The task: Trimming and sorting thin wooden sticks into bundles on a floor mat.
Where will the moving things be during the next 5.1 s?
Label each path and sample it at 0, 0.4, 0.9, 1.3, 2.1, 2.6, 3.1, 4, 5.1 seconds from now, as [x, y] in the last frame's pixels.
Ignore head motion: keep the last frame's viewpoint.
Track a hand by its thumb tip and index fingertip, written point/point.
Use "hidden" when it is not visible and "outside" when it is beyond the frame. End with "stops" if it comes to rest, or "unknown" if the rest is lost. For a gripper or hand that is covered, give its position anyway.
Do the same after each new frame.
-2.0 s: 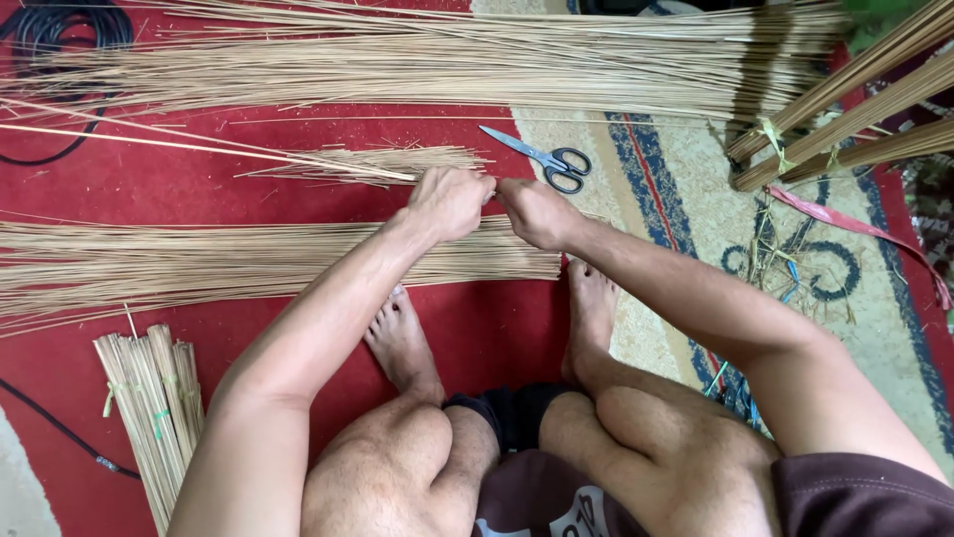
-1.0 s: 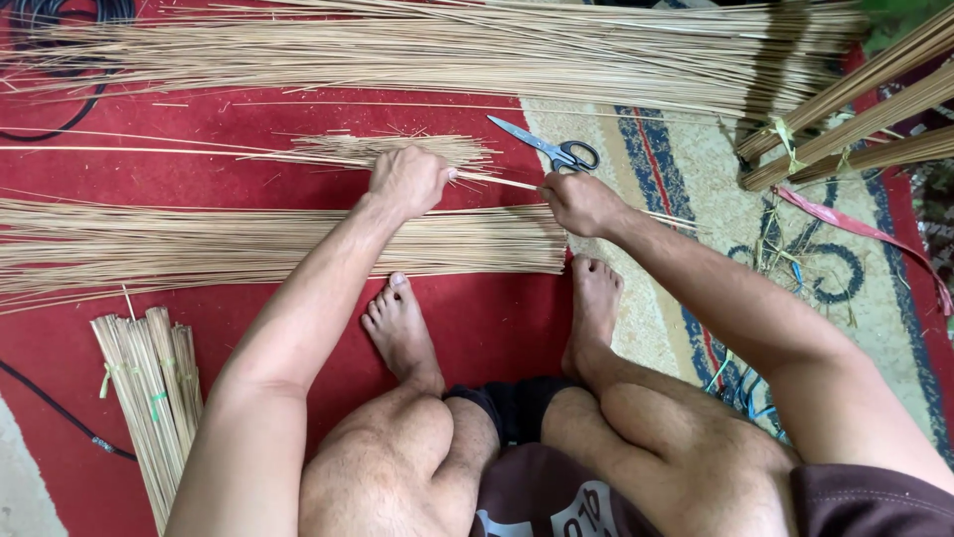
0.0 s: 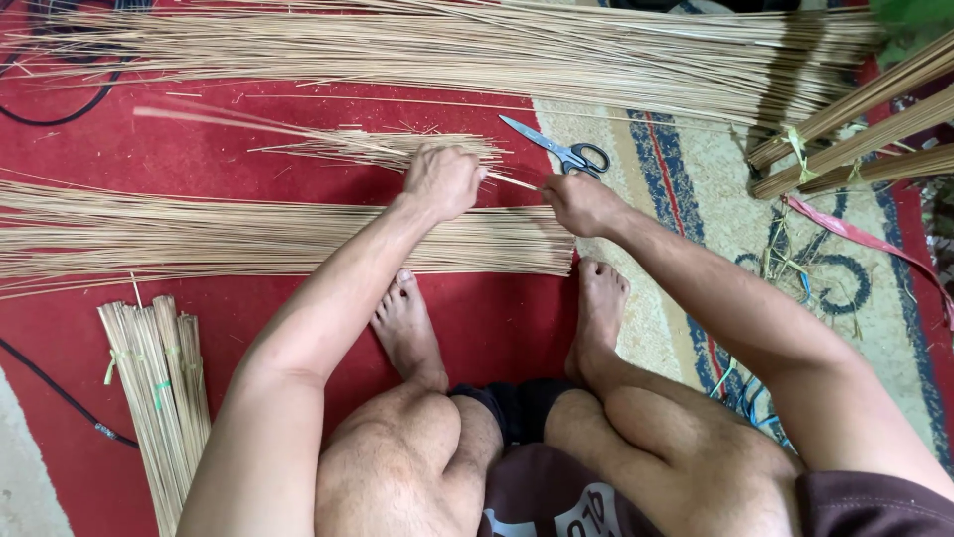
small bunch of long thin sticks: [455, 166] [492, 191] [528, 183] [534, 178] [528, 182] [496, 162] [439, 157] [353, 151] [289, 193]
left hand: [478, 176]/[469, 179] [495, 193]/[490, 202] [467, 168]/[465, 170] [465, 165]/[467, 169] [471, 171]/[468, 162] [460, 165]/[456, 165] [495, 172]/[489, 177] [468, 163]/[461, 165] [461, 195]/[457, 202]
right hand: [544, 198]/[547, 207] [524, 210]/[529, 219] [565, 201]/[561, 211] [564, 195]/[564, 206] [550, 196]/[551, 204] [537, 179]/[540, 187] [519, 181]/[523, 187] [551, 175]/[555, 179] [573, 202]/[574, 205]

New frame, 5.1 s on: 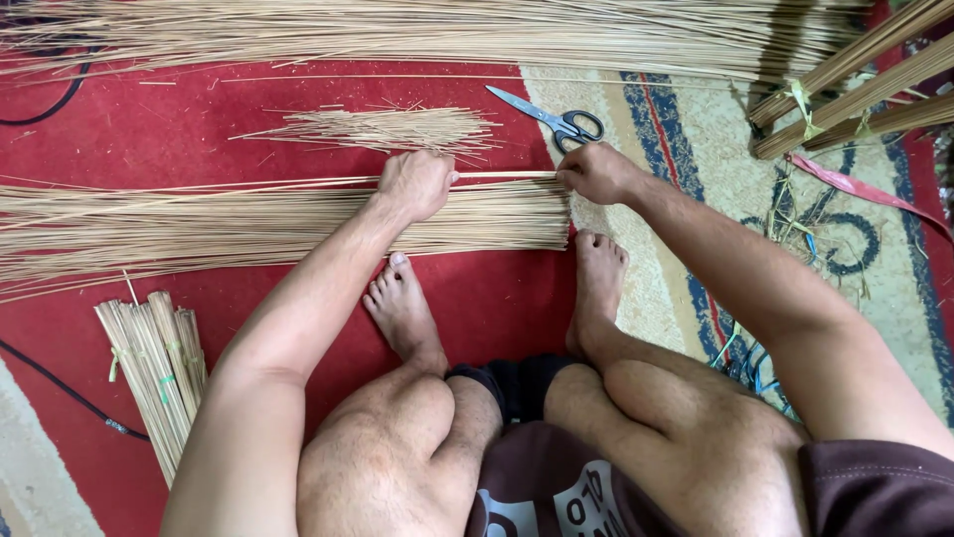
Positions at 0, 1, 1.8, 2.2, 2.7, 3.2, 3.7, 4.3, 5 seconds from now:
long thin wooden stick: [440, 78] [440, 78] [440, 78] [440, 78] [440, 78] [440, 78] [440, 78] [436, 49] [344, 96]
left hand: [446, 177]/[443, 184] [428, 200]/[423, 204] [422, 199]/[412, 195] [421, 198]/[411, 196] [421, 195]/[413, 193] [421, 196]/[413, 195] [418, 108]/[408, 110] [432, 93]/[428, 90] [465, 107]/[481, 76]
right hand: [562, 178]/[563, 181] [571, 198]/[578, 207] [587, 183]/[595, 198] [586, 188]/[584, 200] [583, 184]/[581, 191] [585, 189]/[577, 197] [589, 57]/[585, 56] [573, 57]/[558, 34] [509, 88]/[516, 84]

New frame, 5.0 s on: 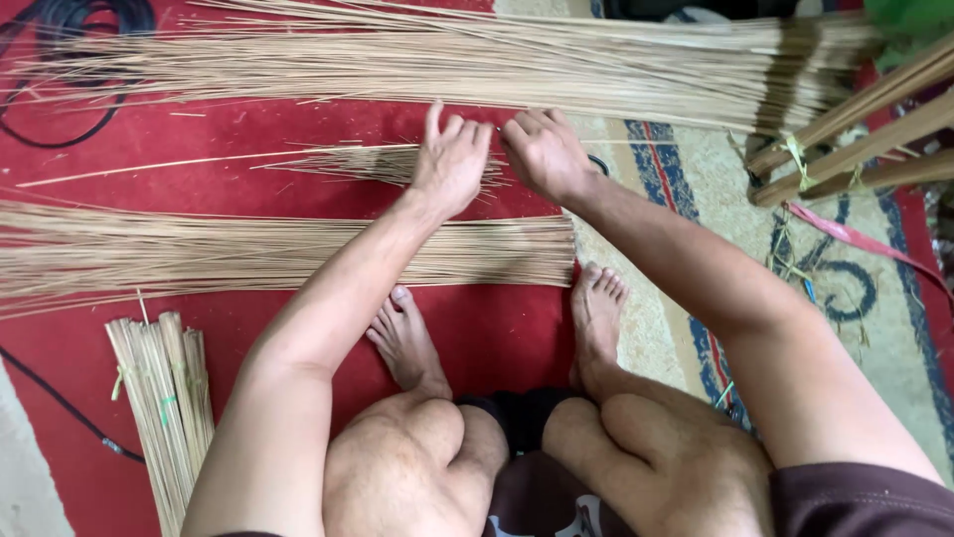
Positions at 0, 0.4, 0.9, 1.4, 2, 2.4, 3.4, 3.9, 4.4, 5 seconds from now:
long thin wooden stick: [350, 149] [343, 169] [340, 159] [281, 170] [265, 187] [270, 198] [293, 211] [292, 211] stops
left hand: [464, 158]/[479, 131] [412, 176]/[421, 159] [459, 178]/[469, 163] [429, 174]/[427, 166] [443, 185]/[445, 189] [430, 198]/[438, 200] [418, 208]/[421, 203] [416, 212]/[416, 208] [421, 216]/[417, 207] [420, 224]/[419, 216]
right hand: [505, 143]/[512, 140] [557, 147]/[561, 142] [500, 169]/[504, 165] [569, 168]/[571, 167] [556, 192]/[559, 196] [562, 198]/[562, 200] [565, 205]/[563, 203] [569, 201]/[568, 197] [571, 195]/[564, 197] [577, 202]/[562, 206]

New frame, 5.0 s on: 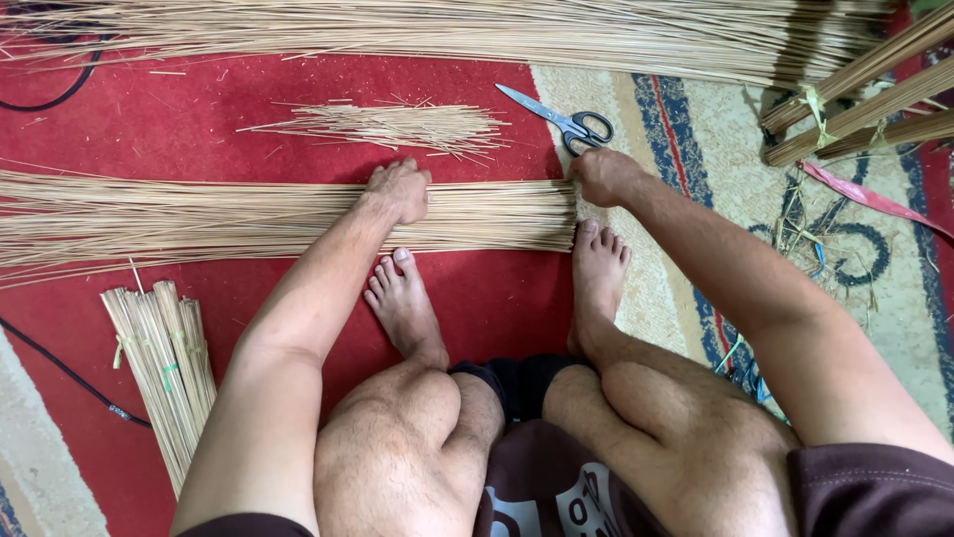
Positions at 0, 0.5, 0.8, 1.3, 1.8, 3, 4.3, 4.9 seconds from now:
long thin wooden stick: hidden hidden hidden hidden hidden hidden [503, 101] [398, 129]
left hand: [424, 197]/[423, 189] [425, 198]/[424, 194] [426, 199]/[424, 194] [426, 194]/[429, 187] [453, 88]/[451, 73] [437, 46]/[443, 24] [419, 117]/[419, 114] [450, 138]/[449, 137]
right hand: [588, 180]/[572, 183] [592, 179]/[570, 177] [590, 183]/[570, 181] [580, 165]/[567, 164] [546, 52]/[548, 51] [524, 24]/[528, 19] [593, 105]/[597, 101] [543, 145]/[545, 141]

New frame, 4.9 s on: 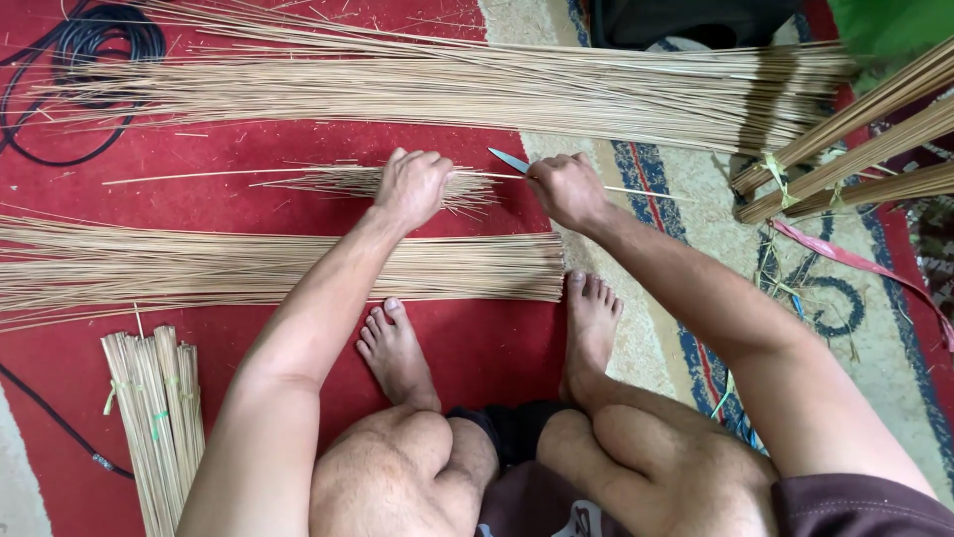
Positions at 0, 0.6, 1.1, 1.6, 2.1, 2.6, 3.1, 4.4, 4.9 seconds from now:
long thin wooden stick: [395, 170] [299, 170] [282, 179] [288, 205] [286, 221] stops
left hand: [444, 178]/[442, 178] [466, 191]/[463, 187] [433, 183]/[433, 182] [442, 205]/[441, 212] [437, 227]/[440, 230] [432, 228]/[431, 231] stops
right hand: [529, 185]/[531, 182] [516, 196]/[519, 193] [571, 186]/[573, 183] [558, 207]/[558, 204] [561, 229]/[562, 228] [559, 232]/[560, 230] [564, 239]/[566, 236] [566, 234]/[567, 232] [580, 231]/[579, 234]

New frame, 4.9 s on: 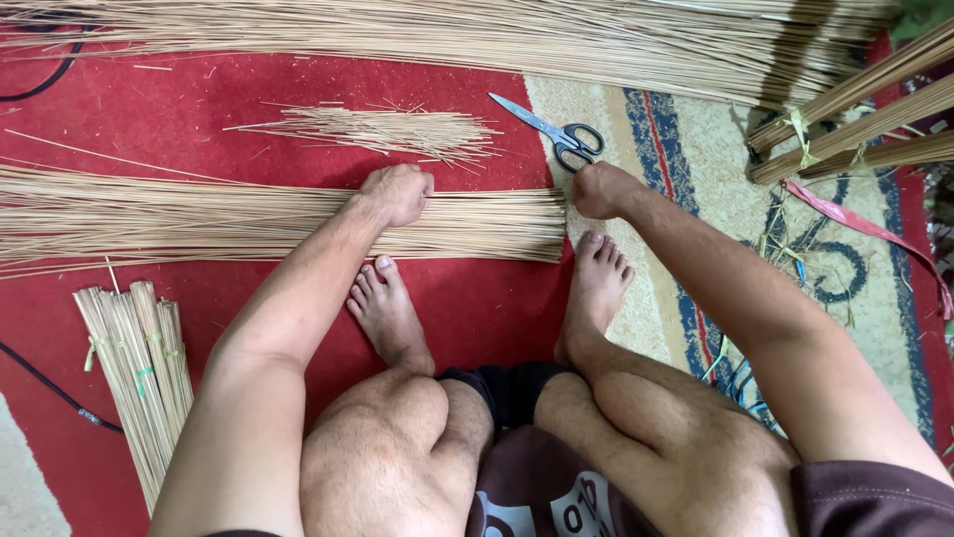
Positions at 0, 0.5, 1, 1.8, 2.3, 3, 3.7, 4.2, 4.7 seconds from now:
long thin wooden stick: [276, 186] [279, 186] [280, 184] [298, 193] stops
long thin wooden stick: hidden hidden hidden hidden hidden hidden [499, 54] [514, 58] [479, 133]
left hand: [425, 200]/[426, 197] [423, 199]/[426, 196] [425, 198]/[427, 194] [431, 163]/[434, 163] [448, 68]/[441, 55] [468, 58]/[477, 29] [473, 59]/[476, 61] [481, 72]/[487, 73] [443, 158]/[456, 146]
right hand: [581, 203]/[580, 206] [576, 206]/[572, 209] [576, 216]/[576, 222] [588, 189]/[595, 191] [544, 79]/[548, 83] [525, 44]/[529, 32] [518, 56]/[523, 67] [533, 61]/[540, 74] [485, 151]/[493, 151]

